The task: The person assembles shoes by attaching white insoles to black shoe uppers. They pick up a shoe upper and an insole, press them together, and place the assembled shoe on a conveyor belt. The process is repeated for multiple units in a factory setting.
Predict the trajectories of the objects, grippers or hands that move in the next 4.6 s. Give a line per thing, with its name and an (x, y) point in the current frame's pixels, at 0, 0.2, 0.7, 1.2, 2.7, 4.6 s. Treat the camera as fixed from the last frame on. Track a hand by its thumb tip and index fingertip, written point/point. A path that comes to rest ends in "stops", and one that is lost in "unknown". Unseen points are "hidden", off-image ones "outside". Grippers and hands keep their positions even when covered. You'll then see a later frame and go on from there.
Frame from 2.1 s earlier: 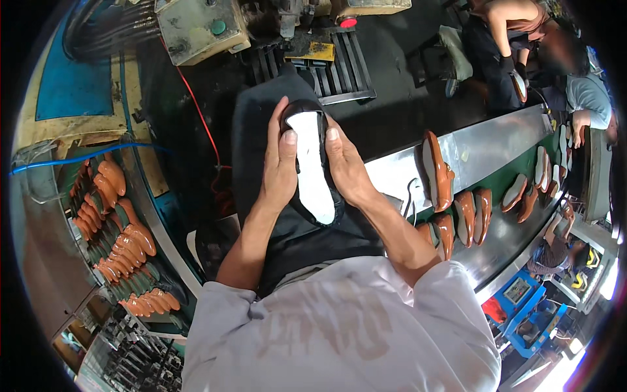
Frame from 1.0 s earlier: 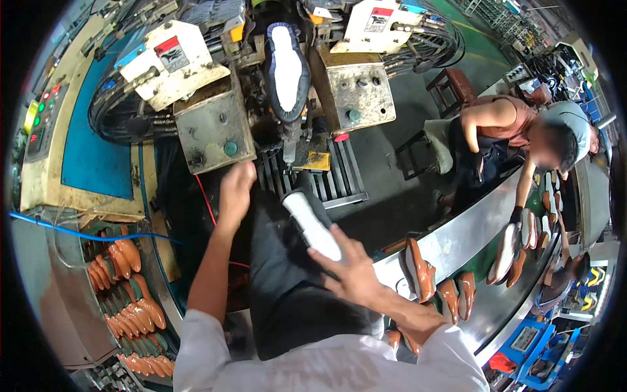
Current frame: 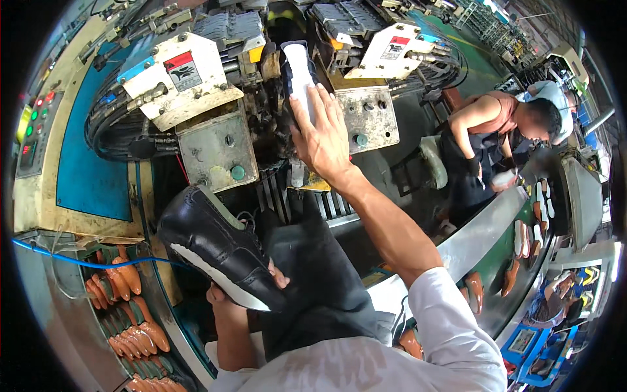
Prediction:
black shoe with white insole: (299, 83) (295, 75) (281, 37) hidden hidden hidden
black shoe with white insole: (220, 250) (238, 242) (269, 204) (258, 206) outside outside
left hand: (212, 294)/(254, 244) (217, 276)/(253, 222) (260, 223)/(282, 204) (275, 224)/(239, 200) outside (300, 385)/(276, 385)
right hand: (297, 128)/(294, 96) (293, 112)/(290, 83) (277, 54)/(275, 32) (268, 79)/(272, 43) (267, 249)/(267, 242) (289, 265)/(287, 262)

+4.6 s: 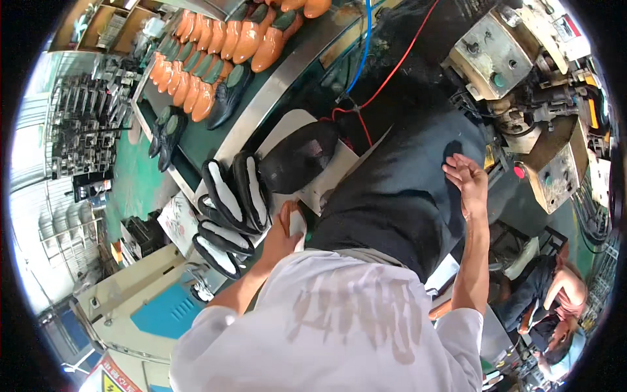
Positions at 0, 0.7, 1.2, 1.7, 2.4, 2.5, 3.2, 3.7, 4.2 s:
brown shoe with white insole: (295, 225) (477, 138) (446, 213) (437, 212) (457, 206) (476, 201) (441, 214) (455, 196) (453, 186)
left hand: (300, 235)/(284, 208) (437, 147)/(441, 115) (490, 185)/(503, 185) (481, 184)/(489, 183) (499, 177)/(512, 180) (501, 183)/(523, 192) (454, 245)/(498, 236) (491, 180)/(487, 174) (489, 160)/(487, 158)
right hand: (461, 160)/(454, 156) (489, 145)/(504, 126) (456, 214)/(470, 201) (462, 206)/(479, 199) (452, 230)/(475, 223) (457, 227)/(495, 226) (448, 212)/(488, 216) (442, 231)/(472, 211) (443, 229)/(463, 206)

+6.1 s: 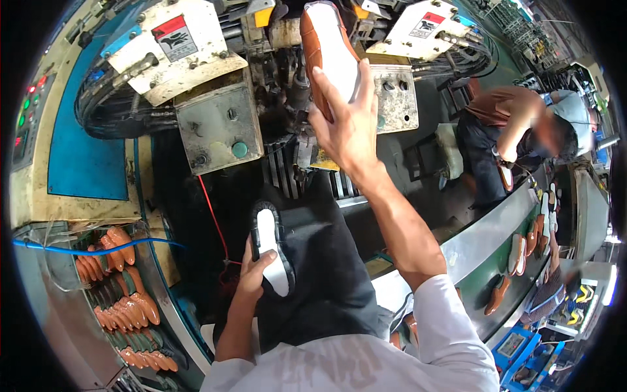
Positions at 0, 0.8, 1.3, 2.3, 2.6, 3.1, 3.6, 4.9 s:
black shoe with white insole: (271, 249) (275, 245) (271, 246) (270, 248) (275, 247) (297, 229) (283, 213) (314, 287)
brown shoe with white insole: (331, 61) (315, 72) (315, 72) (323, 62) (315, 59) (297, 20) hidden hidden
left hand: (275, 256)/(262, 229) (277, 250)/(262, 224) (271, 253)/(260, 232) (267, 251)/(257, 230) (274, 252)/(267, 228) (272, 227)/(301, 216) (280, 220)/(259, 193) (307, 287)/(292, 261)
right hand: (316, 111)/(319, 71) (318, 156)/(343, 131) (332, 168)/(336, 154) (307, 117)/(309, 76) (300, 113)/(301, 73) (284, 43)/(290, 8) (280, 47)/(288, 5) (399, 298)/(410, 290)

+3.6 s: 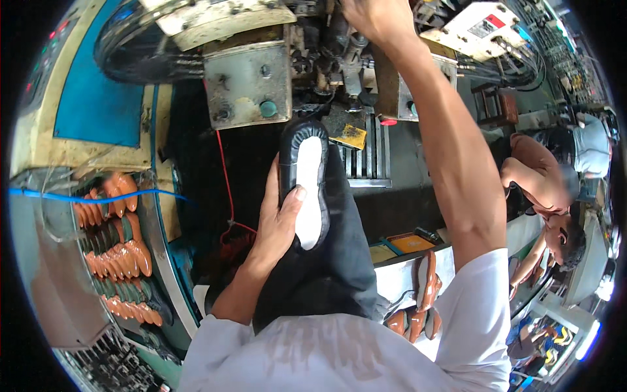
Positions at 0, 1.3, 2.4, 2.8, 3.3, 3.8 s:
black shoe with white insole: (306, 184) (315, 258) (318, 264) (314, 263) (311, 263) (236, 280)
metal lasting pincers: hidden (396, 290) (362, 220) (385, 207) (345, 192) (348, 219)
left hand: (301, 191)/(283, 158) (312, 265)/(302, 234) (317, 269)/(302, 235) (313, 270)/(300, 237) (309, 262)/(299, 232) (226, 296)/(219, 260)
right hand: (334, 10)/outside (396, 292)/(408, 286) (362, 233)/(371, 227) (357, 227)/(367, 218) (357, 220)/(361, 210) (348, 234)/(346, 224)

